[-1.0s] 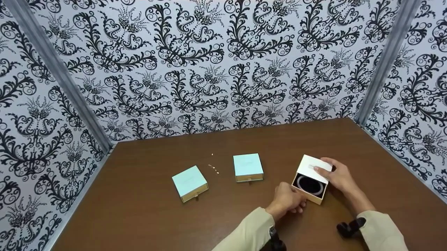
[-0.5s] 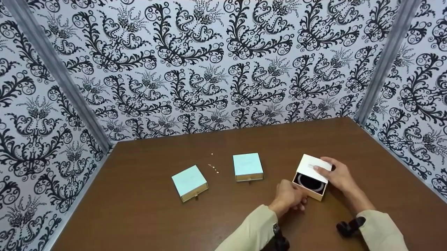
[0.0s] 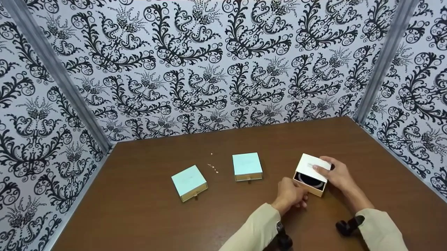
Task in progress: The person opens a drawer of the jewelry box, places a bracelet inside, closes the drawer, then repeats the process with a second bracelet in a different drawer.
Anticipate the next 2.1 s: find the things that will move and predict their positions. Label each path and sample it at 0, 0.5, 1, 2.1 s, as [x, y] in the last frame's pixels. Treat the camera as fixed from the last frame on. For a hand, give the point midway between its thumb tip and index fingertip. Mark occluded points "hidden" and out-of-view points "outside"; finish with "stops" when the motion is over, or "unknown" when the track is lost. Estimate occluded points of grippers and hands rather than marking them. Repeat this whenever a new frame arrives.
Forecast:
left hand: [307, 196] [310, 193] [310, 191] [313, 187]

